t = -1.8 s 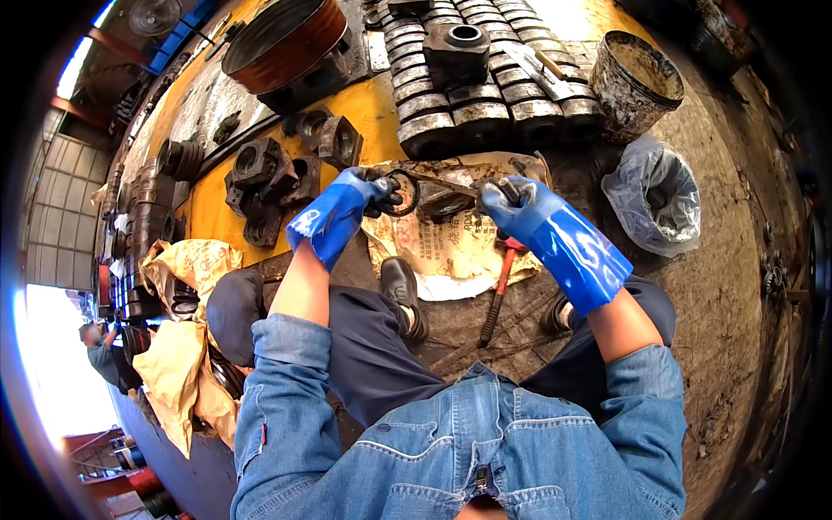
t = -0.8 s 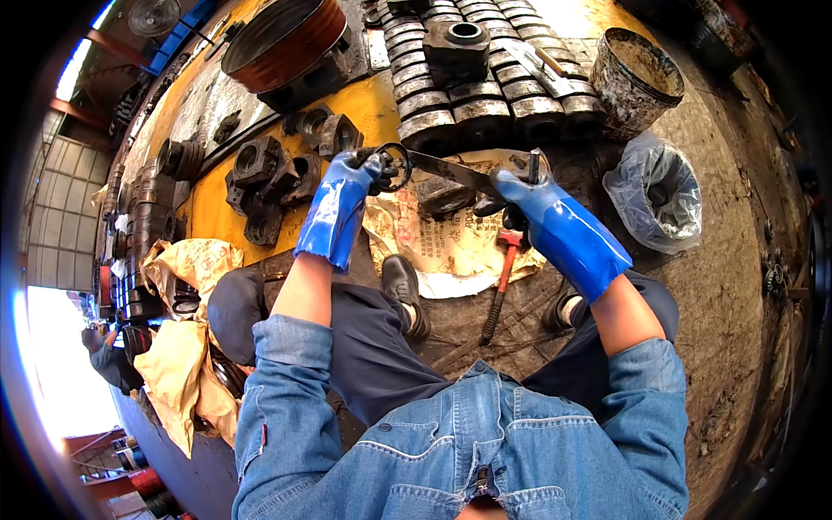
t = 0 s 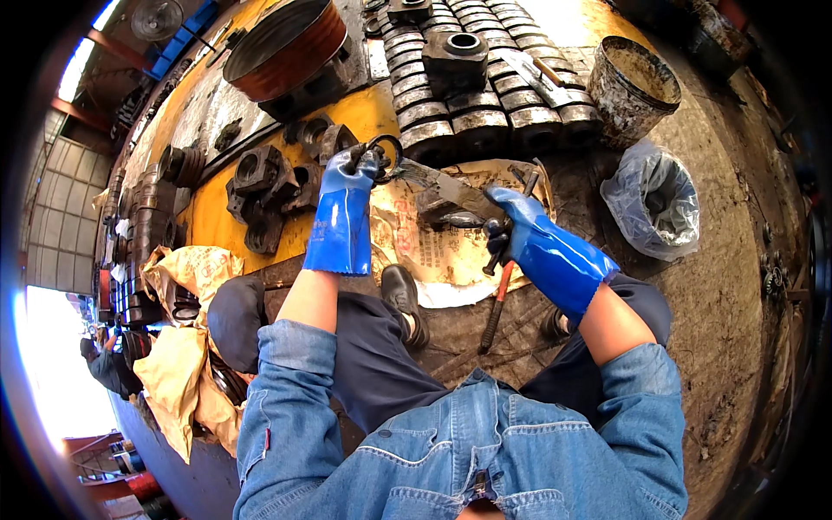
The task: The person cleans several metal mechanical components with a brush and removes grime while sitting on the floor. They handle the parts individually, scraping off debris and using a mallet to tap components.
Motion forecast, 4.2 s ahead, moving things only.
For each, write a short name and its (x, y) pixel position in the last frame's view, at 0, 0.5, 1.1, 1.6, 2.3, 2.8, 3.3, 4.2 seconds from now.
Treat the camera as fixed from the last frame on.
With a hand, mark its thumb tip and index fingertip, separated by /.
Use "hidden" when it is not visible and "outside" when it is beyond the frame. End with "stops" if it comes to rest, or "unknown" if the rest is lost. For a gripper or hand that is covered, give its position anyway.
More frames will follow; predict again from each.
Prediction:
black ring seal: (382, 157) (375, 146) (382, 144) (384, 147) (410, 143) (417, 173) (403, 190) (413, 163)
flat metal scraper blade: (455, 191) (443, 193) (449, 169) (487, 156) (468, 161) (460, 172) (643, 211) (501, 187)
left hand: (368, 154)/(369, 149) (360, 145)/(364, 135) (367, 144)/(377, 138) (368, 144)/(377, 139) (404, 149)/(403, 137) (407, 170)/(409, 160) (391, 194)/(398, 177) (407, 157)/(403, 148)
right hand: (489, 188)/(484, 195) (488, 193)/(490, 203) (501, 184)/(506, 199) (529, 175)/(517, 181) (506, 181)/(485, 182) (507, 176)/(495, 186) (633, 216)/(648, 220) (547, 201)/(535, 200)

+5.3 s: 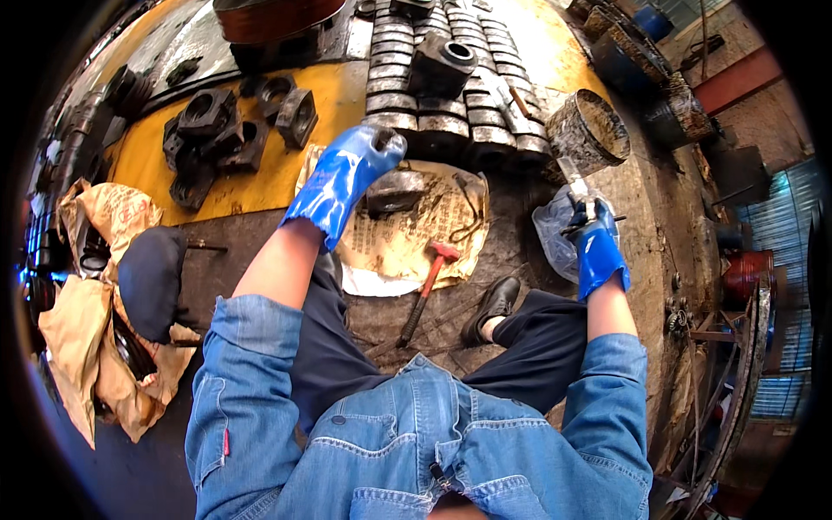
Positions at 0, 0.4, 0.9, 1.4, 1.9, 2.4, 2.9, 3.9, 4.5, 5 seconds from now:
flat metal scraper blade: (575, 182) (482, 190) (440, 160) (433, 166) (426, 172) (419, 179) (428, 169) (353, 192) (341, 194) (353, 194)
square metal housing with round bore: (395, 192) (395, 192) (395, 192) (388, 197) (426, 198) (386, 211) stops
bent metal wire rod: (471, 204) (471, 204) (471, 204) (471, 204) (471, 204) (471, 204) (471, 204) (471, 204) (505, 189) (488, 224)
left hand: (398, 139)/(385, 145) (375, 164)/(364, 157) (404, 192)/(409, 204) (412, 207)/(414, 207) (427, 196)/(419, 215) (367, 203)/(362, 215) (435, 186)/(434, 181) (326, 192)/(327, 186) (330, 198)/(328, 193) (339, 197)/(338, 189)
right hand: (598, 195)/(579, 190) (512, 189)/(496, 198) (446, 168)/(439, 160) (393, 181)/(389, 179) (441, 177)/(454, 189) (427, 190)/(419, 197) (433, 195)/(421, 199) (458, 233)/(458, 242) (473, 214)/(468, 214) (463, 243)/(454, 250)

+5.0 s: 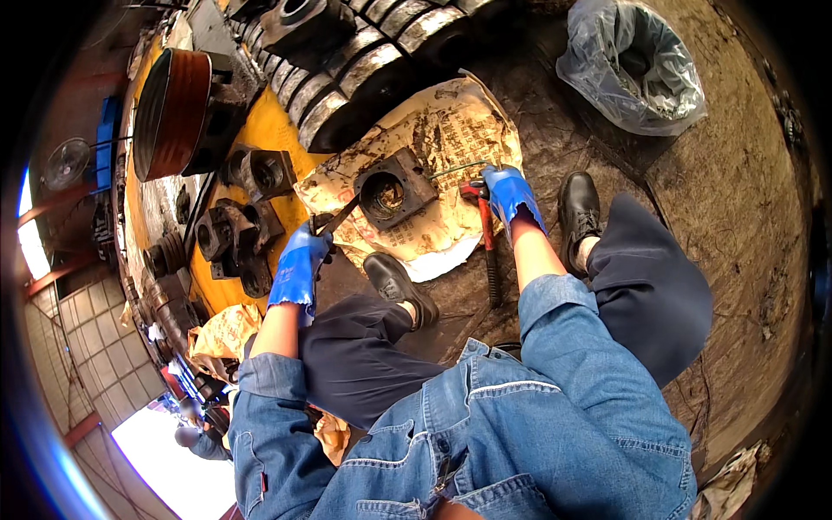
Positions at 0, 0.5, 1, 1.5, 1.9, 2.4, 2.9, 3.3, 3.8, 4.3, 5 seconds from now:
bent metal wire rod: (465, 166) (463, 162) (450, 169) (434, 181) (428, 186) (427, 183) (445, 150) (443, 156) (436, 154) (421, 167) (443, 152)
left hand: (328, 234)/(327, 222) (329, 230)/(330, 223) (323, 241)/(327, 247) (321, 247)/(321, 244) (322, 242)/(324, 246) (321, 243)/(321, 244) (319, 243)/(318, 242) (321, 243)/(321, 240) (320, 246)/(323, 244) stops
right hand: (486, 168)/(484, 181) (482, 159)/(480, 166) (471, 162)/(466, 166) (446, 180)/(444, 190) (443, 184)/(441, 192) (441, 185)/(442, 195) (471, 149)/(471, 164) (461, 155)/(461, 164) (456, 156)/(453, 162) (438, 172)/(440, 176) (466, 154)/(464, 160)

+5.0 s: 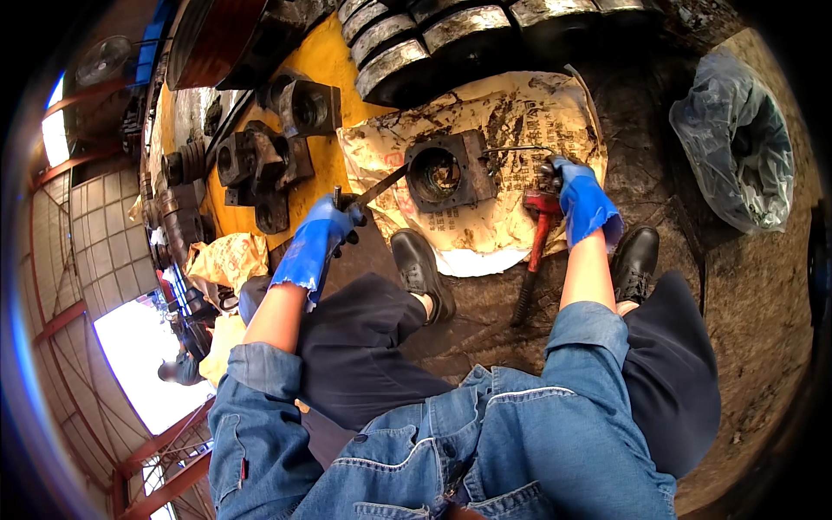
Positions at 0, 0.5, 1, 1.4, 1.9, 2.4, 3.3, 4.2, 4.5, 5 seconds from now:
flat metal scraper blade: (377, 190) (371, 198) (379, 188) (377, 188) (379, 188) (381, 160) (517, 203) (509, 174) (505, 173) (552, 132)
bent metal wire rod: (520, 148) (503, 154) (497, 156) (496, 155) (565, 150) (555, 130) stops
left hand: (354, 211)/(360, 214) (358, 210)/(358, 215) (354, 214)/(349, 221) (353, 213)/(352, 220) (357, 208)/(357, 218) (346, 172)/(376, 181) (411, 198)/(412, 211) (421, 194)/(425, 201) (424, 193)/(430, 202) (414, 192)/(421, 203)
right hand: (544, 161)/(540, 166) (535, 166)/(531, 172) (521, 165)/(516, 172) (514, 164)/(515, 173) (583, 157)/(575, 154) (412, 203)/(433, 148) (529, 221)/(531, 216) (520, 199)/(525, 189) (517, 194)/(520, 188) (560, 156)/(559, 149)

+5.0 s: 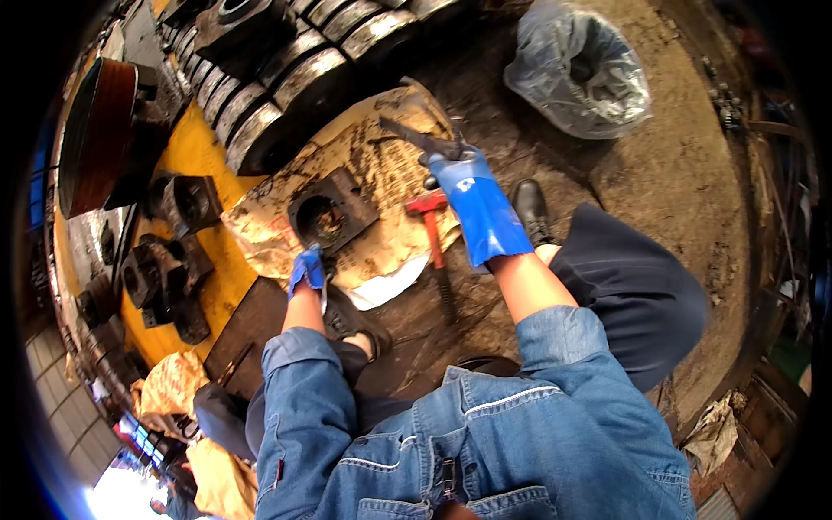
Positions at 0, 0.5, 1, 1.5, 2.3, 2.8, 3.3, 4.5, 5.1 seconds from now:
flat metal scraper blade: (413, 136) (576, 106) (413, 181) (386, 184) (371, 184) (385, 238) (365, 223) (384, 193) (355, 178)
left hand: (312, 245)/(322, 253) (325, 236)/(333, 241) (318, 239)/(327, 248) (319, 243)/(331, 251) (323, 243)/(334, 250) (321, 229)/(327, 235) (224, 332)/(220, 302) (251, 279)/(247, 269) (236, 282)/(232, 272)
right hand: (427, 153)/(424, 148) (585, 139)/(578, 133) (436, 187)/(438, 180) (407, 184)/(409, 179) (388, 176)/(395, 171) (404, 245)/(400, 234) (397, 256)/(394, 240) (400, 206)/(395, 190) (387, 191)/(370, 177)

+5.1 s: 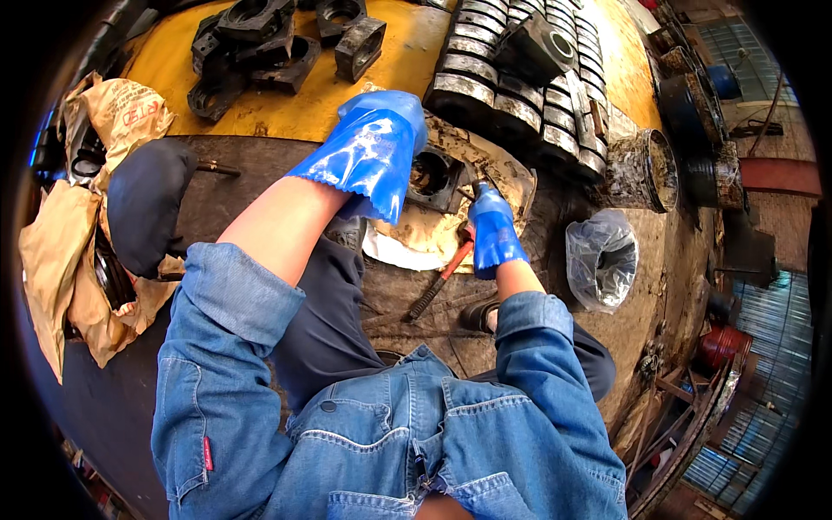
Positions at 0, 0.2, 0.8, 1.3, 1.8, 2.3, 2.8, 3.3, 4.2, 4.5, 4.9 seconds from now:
flat metal scraper blade: (473, 178) (448, 205) (424, 210) (419, 187) (431, 159) (423, 164) (531, 181) (599, 277) (504, 196) (454, 161) (458, 171)
left hand: (412, 133)/(400, 122) (410, 130)/(398, 120) (395, 136)/(383, 122) (398, 118)/(380, 109) (397, 119)/(375, 113) (408, 129)/(391, 120) (427, 126)/(409, 118) (417, 140)/(398, 126) (433, 129)/(416, 122) (421, 136)/(406, 129) (418, 133)/(407, 126)
right hand: (481, 206)/(478, 188) (464, 227)/(466, 235) (450, 247)/(440, 227) (425, 219)/(427, 207) (426, 188)/(430, 176) (425, 195)/(434, 181) (540, 218)/(537, 219) (588, 289)/(584, 278) (465, 161)/(469, 156) (467, 159)/(476, 158) (468, 164)/(480, 166)

